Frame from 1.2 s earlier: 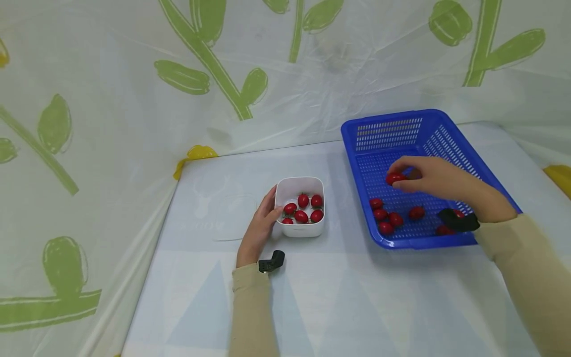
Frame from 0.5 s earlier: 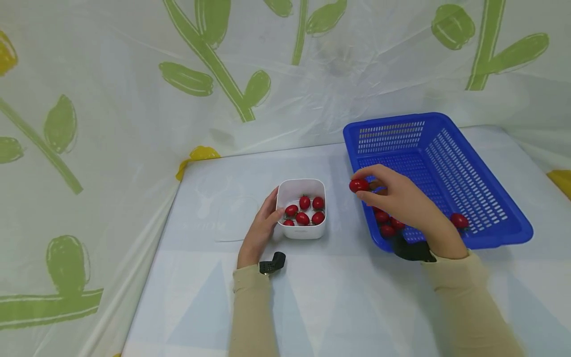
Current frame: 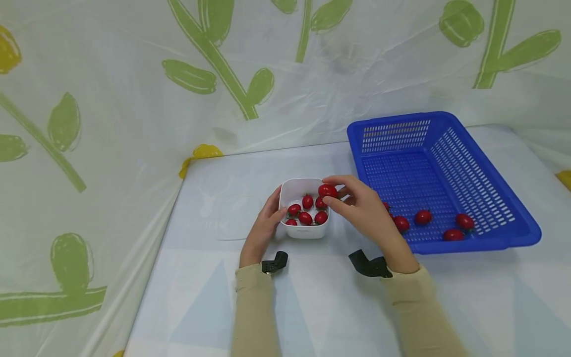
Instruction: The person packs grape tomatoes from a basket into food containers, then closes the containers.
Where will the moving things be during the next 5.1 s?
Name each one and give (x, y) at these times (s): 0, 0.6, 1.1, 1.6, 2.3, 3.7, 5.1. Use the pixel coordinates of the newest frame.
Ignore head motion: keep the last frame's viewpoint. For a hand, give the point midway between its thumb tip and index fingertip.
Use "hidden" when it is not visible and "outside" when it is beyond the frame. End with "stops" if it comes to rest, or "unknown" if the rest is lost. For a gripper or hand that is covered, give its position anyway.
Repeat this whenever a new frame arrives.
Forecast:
red grape tomato: (327, 191) (312, 193) (306, 201) (303, 206) stops
right hand: (323, 191) (306, 191) (303, 200) (306, 197) (301, 211) (378, 197) (378, 206)

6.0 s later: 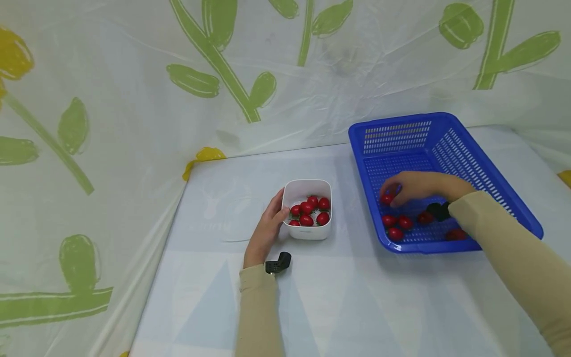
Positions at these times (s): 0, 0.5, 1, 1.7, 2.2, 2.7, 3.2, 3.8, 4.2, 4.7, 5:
red grape tomato: (388, 198) (388, 174) (368, 165) (315, 180) (301, 181) (301, 183) (298, 200) stops
right hand: (385, 203) (385, 178) (364, 167) (313, 180) (298, 181) (298, 184) (301, 184) (304, 184) (325, 183) (364, 189) (384, 201)

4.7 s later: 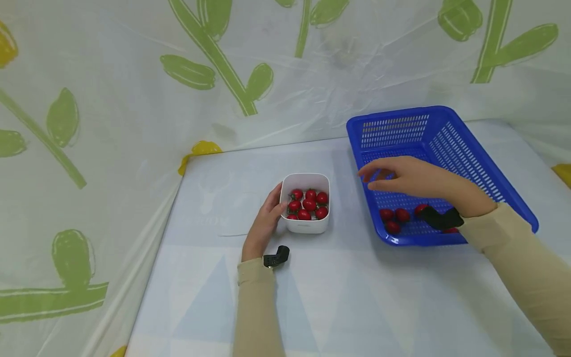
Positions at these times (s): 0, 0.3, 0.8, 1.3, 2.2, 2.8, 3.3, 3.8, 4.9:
red grape tomato: (386, 214) (386, 214) (386, 214) (385, 213) (383, 194) (384, 176) (373, 173) (359, 172) (312, 190)
right hand: (363, 183) (383, 196) (385, 207) (381, 212) (380, 199) (381, 177) (371, 171) (360, 167) (309, 186)

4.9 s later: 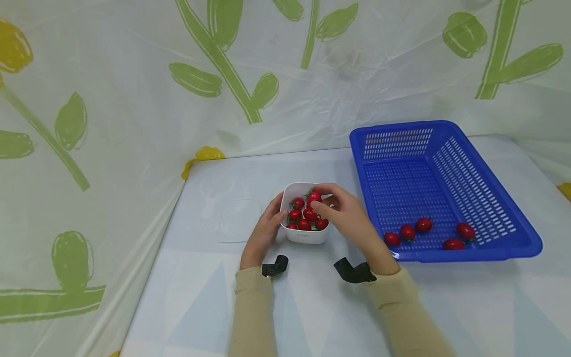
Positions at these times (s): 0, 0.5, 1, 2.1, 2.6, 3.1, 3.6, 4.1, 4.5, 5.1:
red grape tomato: (314, 199) (304, 207) (297, 213) (300, 216) (301, 220) stops
right hand: (311, 196) (299, 207) (295, 214) (295, 212) (300, 210) (315, 208) (338, 204) (371, 204) (405, 212) (425, 227)

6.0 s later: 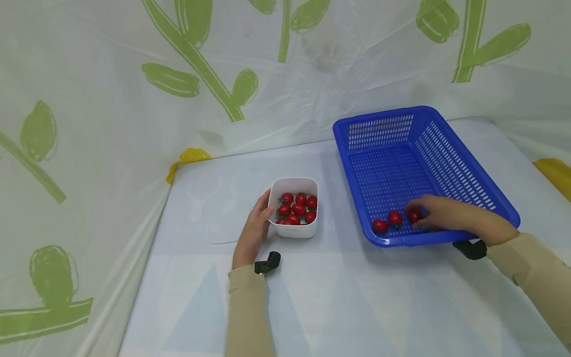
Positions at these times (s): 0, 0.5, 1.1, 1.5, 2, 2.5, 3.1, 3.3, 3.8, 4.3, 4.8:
red grape tomato: (414, 214) (413, 210) (415, 203) (385, 198) (352, 185) (338, 175) (329, 178) (323, 181) (318, 184) (305, 198) (301, 214)
right hand: (408, 221) (407, 216) (410, 207) (382, 201) (350, 186) (338, 175) (327, 178) (322, 181) (313, 184) (301, 199) (297, 208)

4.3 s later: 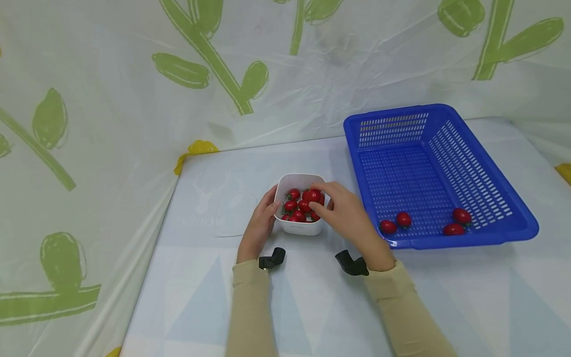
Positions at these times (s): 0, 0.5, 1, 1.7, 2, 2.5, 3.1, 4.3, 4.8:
red grape tomato: (312, 196) (307, 212) stops
right hand: (308, 197) (304, 206) (304, 206) (323, 196) (328, 192) (353, 194) (382, 215) (388, 234) (389, 235)

